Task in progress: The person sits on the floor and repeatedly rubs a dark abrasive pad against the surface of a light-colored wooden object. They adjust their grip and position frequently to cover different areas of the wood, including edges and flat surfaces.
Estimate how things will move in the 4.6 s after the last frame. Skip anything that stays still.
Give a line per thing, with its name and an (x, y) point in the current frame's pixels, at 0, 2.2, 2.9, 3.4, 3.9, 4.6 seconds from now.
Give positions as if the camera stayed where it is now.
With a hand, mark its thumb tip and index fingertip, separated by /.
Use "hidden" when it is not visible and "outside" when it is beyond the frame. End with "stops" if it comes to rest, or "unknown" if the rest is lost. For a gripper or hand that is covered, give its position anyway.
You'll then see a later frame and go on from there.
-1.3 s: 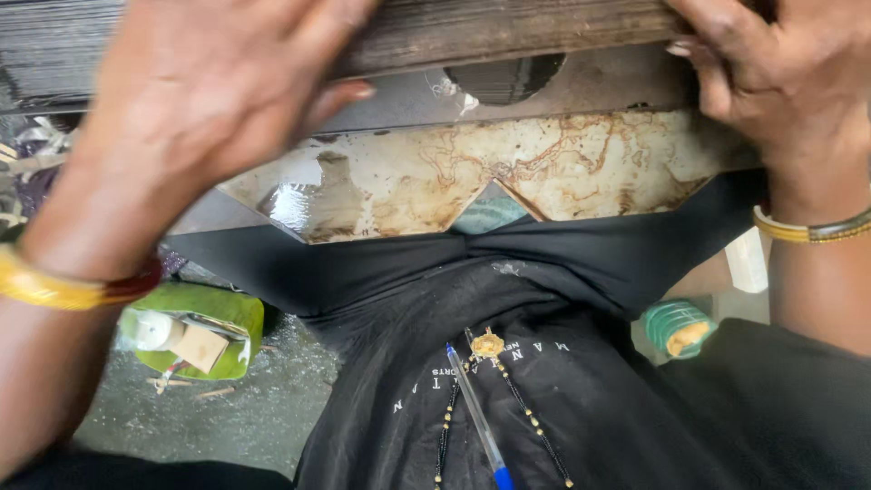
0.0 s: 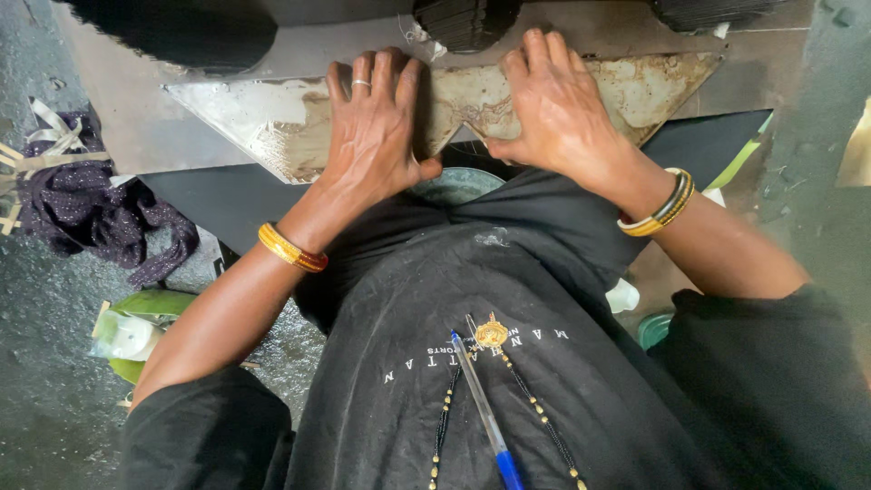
notched stained metal sheet: (463, 95) outside outside hidden hidden hidden
left hand: (434, 168)/(409, 60) outside outside (436, 16)/outside (423, 75)/outside (458, 176)/(440, 72)

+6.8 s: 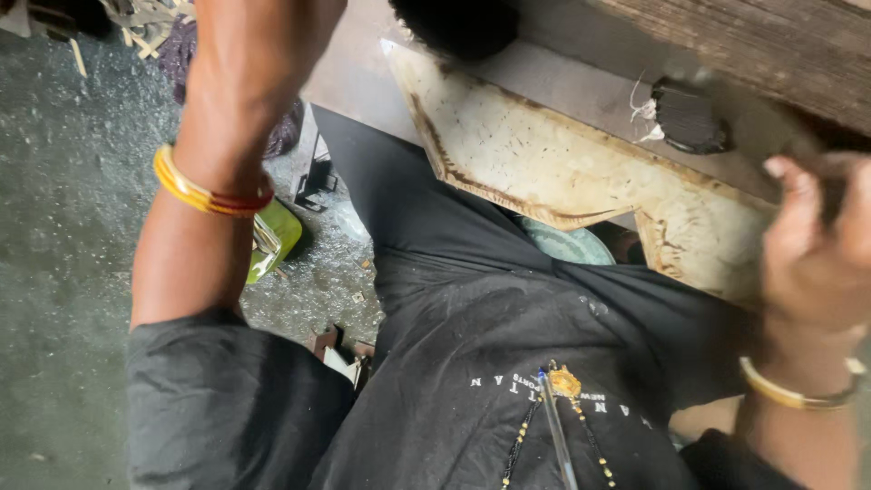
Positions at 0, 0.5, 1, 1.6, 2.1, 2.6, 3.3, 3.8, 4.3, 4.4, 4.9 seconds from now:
notched stained metal sheet: (674, 61) (678, 52) (686, 45) (672, 41) (658, 61) (678, 42) hidden hidden outside outside hidden
right hand: (795, 193)/(811, 186) (818, 149)/(822, 132) (806, 161)/(831, 161) (798, 172)/(818, 174) (806, 179)/(814, 183) (843, 182)/(841, 175) outside (869, 204)/outside (870, 203)/outside (870, 197)/outside outside

